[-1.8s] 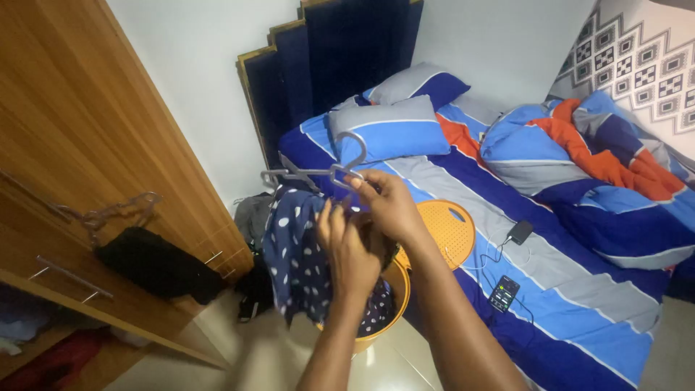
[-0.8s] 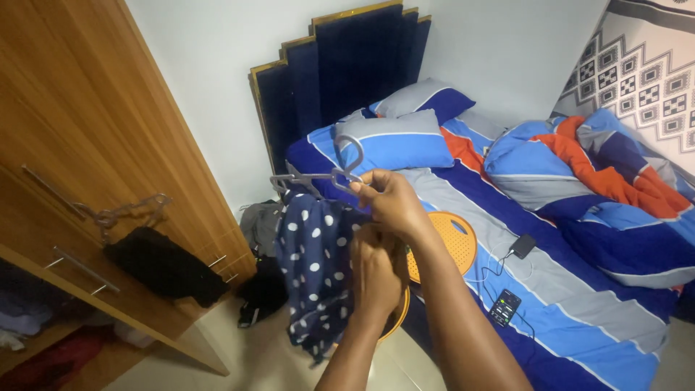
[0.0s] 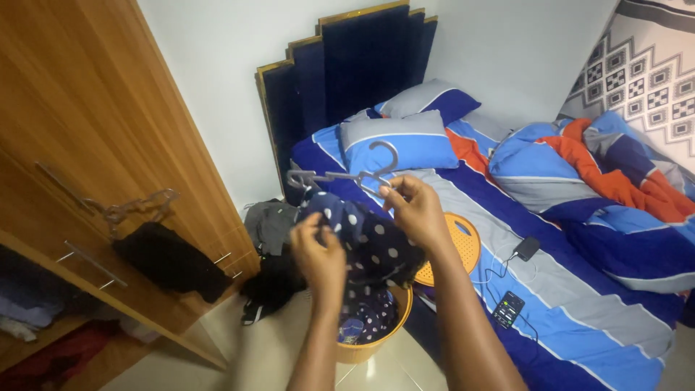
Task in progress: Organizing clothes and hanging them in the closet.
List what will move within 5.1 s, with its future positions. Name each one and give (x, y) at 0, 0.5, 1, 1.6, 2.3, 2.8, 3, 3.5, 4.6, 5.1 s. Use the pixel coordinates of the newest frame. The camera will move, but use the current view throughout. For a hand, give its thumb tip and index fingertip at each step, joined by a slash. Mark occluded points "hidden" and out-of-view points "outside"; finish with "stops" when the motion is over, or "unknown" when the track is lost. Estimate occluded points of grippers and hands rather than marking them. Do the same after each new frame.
grey plastic hanger: (370, 182) (392, 201) (386, 210) (372, 213) (353, 215) (363, 220) (368, 221) (384, 204) (380, 217) (378, 200)
navy polka-dot garment: (361, 241) (379, 275) (375, 277) (372, 284) (332, 291) (374, 300) (378, 292) (379, 281) (388, 275) (385, 269)
left hand: (329, 228)/(323, 216) (332, 230)/(330, 235) (308, 222)/(306, 227) (390, 264)/(385, 244) (415, 262)/(408, 256) (396, 267)/(397, 256) (381, 263)/(382, 250) (372, 242)/(361, 226) (371, 225)/(355, 211) (375, 228)/(380, 227)
right hand: (382, 190)/(383, 193) (404, 206)/(406, 204) (398, 212)/(399, 214) (384, 215)/(384, 216) (364, 218)/(364, 219) (371, 220)/(372, 220) (374, 221)/(375, 225) (390, 203)/(395, 203) (388, 218)/(390, 214) (372, 215)/(373, 207)

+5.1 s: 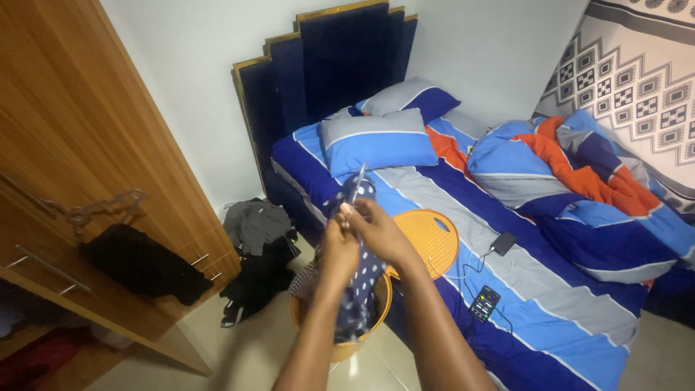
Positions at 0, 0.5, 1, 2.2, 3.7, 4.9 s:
grey plastic hanger: (353, 198) (363, 203) (376, 187) (383, 183) (378, 189) (324, 195)
navy polka-dot garment: (361, 266) (358, 262) (354, 244) (363, 244) (348, 260) (335, 224)
left hand: (351, 226)/(356, 224) (330, 227)/(329, 224) (327, 226)/(321, 224) (342, 227)/(334, 230) (302, 225)/(305, 221) (312, 202)/(307, 202)
right hand: (347, 212)/(349, 205) (373, 205)/(373, 201) (386, 191)/(383, 188) (395, 187)/(393, 182) (389, 189)/(391, 187) (372, 213)/(378, 206)

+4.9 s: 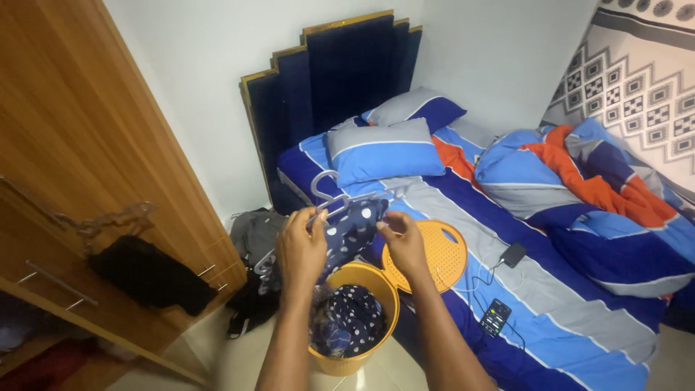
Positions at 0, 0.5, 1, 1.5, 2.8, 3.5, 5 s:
grey plastic hanger: (332, 206) (318, 208) (313, 202) (335, 222) (364, 226) (381, 235) (430, 261)
navy polka-dot garment: (343, 235) (337, 260) (338, 263) (339, 268) (362, 275) (359, 268) (371, 265)
navy polka-dot garment: (356, 311) (356, 311) (356, 311) (356, 311) (356, 311) (356, 311) (334, 293)
left hand: (321, 213)/(316, 213) (306, 214)/(303, 216) (305, 209)/(300, 210) (330, 225)/(330, 218) (338, 240)/(342, 231) (332, 298)/(335, 298) (340, 322)/(339, 325)
right hand: (381, 224)/(386, 216) (356, 226)/(365, 225) (363, 233)/(369, 233) (346, 230)/(343, 217) (371, 231)/(373, 231) (384, 236)/(387, 241) (338, 317)/(339, 310)

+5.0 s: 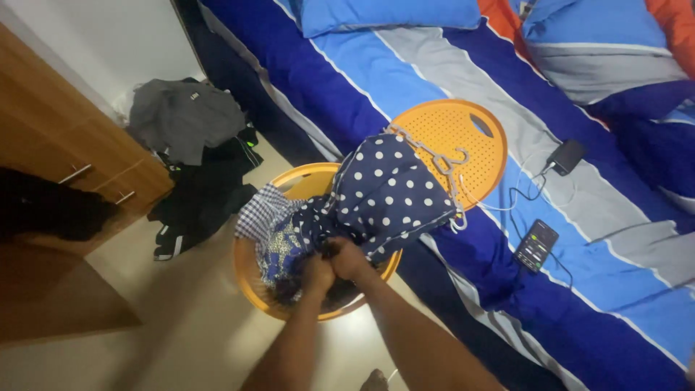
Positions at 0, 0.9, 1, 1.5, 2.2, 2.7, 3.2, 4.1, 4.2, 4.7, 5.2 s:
navy polka-dot garment: (324, 237) (323, 258) (310, 265) outside hidden hidden hidden hidden hidden hidden hidden
left hand: (329, 261)/(328, 263) (299, 223)/(309, 229) (300, 238)/(313, 243) (302, 260)/(328, 239) (342, 300)/(351, 275) (386, 248)/(284, 199) (457, 86)/(394, 101) unknown
right hand: (326, 258)/(328, 246) (352, 225)/(344, 216) (345, 212)/(328, 209) (453, 231)/(429, 198) unknown

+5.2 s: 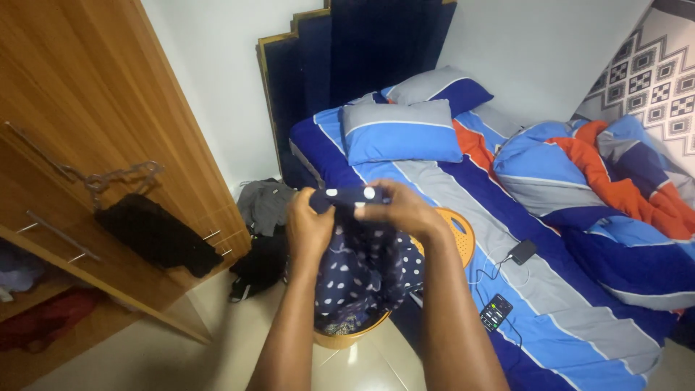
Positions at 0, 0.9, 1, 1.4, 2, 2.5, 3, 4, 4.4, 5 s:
navy polka-dot garment: (353, 250) (334, 256) (337, 256) (347, 236) (341, 244) (339, 232) (344, 233) (309, 246) (306, 285) (328, 266)
left hand: (333, 205)/(321, 197) (325, 198)/(335, 201) (324, 199)/(334, 198) (333, 185)/(348, 182) (295, 190)/(316, 185) (262, 202)/(275, 195) (272, 210)/(282, 209) (317, 210)/(329, 214) (301, 209)/(315, 214) (305, 176)/(315, 198)
right hand: (361, 205)/(365, 188) (360, 200)/(354, 208) (367, 197)/(362, 204) (354, 225)/(346, 220) (354, 198)/(339, 200) (441, 184)/(421, 184) (460, 196)/(456, 200) (338, 235)/(335, 230) (323, 241)/(318, 223) (347, 232)/(351, 229)

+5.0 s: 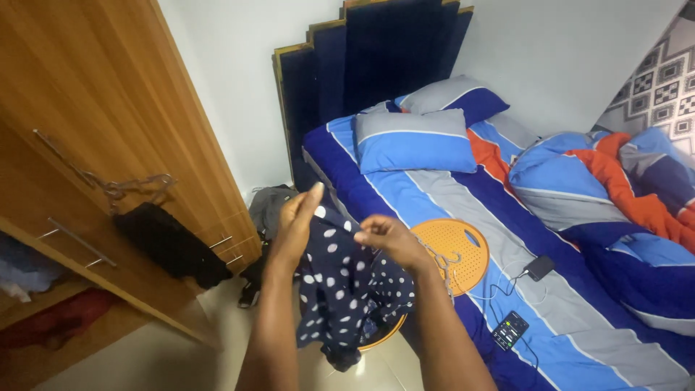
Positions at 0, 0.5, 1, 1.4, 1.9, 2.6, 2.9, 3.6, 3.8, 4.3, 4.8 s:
navy polka-dot garment: (335, 277) (344, 254) (334, 274) (331, 273) (283, 240) (367, 239) (380, 233) (347, 228) (339, 231) (310, 242) (337, 283)
left hand: (313, 187)/(323, 209) (333, 197)/(327, 222) (356, 192)/(354, 207) (363, 211)/(360, 209) (360, 201)/(358, 195) (427, 275)/(433, 265) (429, 249)/(433, 242) (293, 180)/(293, 180) (269, 187)/(272, 183) (310, 191)/(312, 193) (323, 199)/(322, 182)
right hand: (354, 243)/(358, 240) (379, 190)/(382, 199) (361, 203)/(360, 208) (359, 205)/(363, 201) (354, 216)/(347, 216) (360, 198)/(347, 200) (380, 193)/(367, 195) (425, 189)/(409, 189) (453, 200)/(447, 211) (388, 206)/(386, 195) (335, 229)/(349, 219)

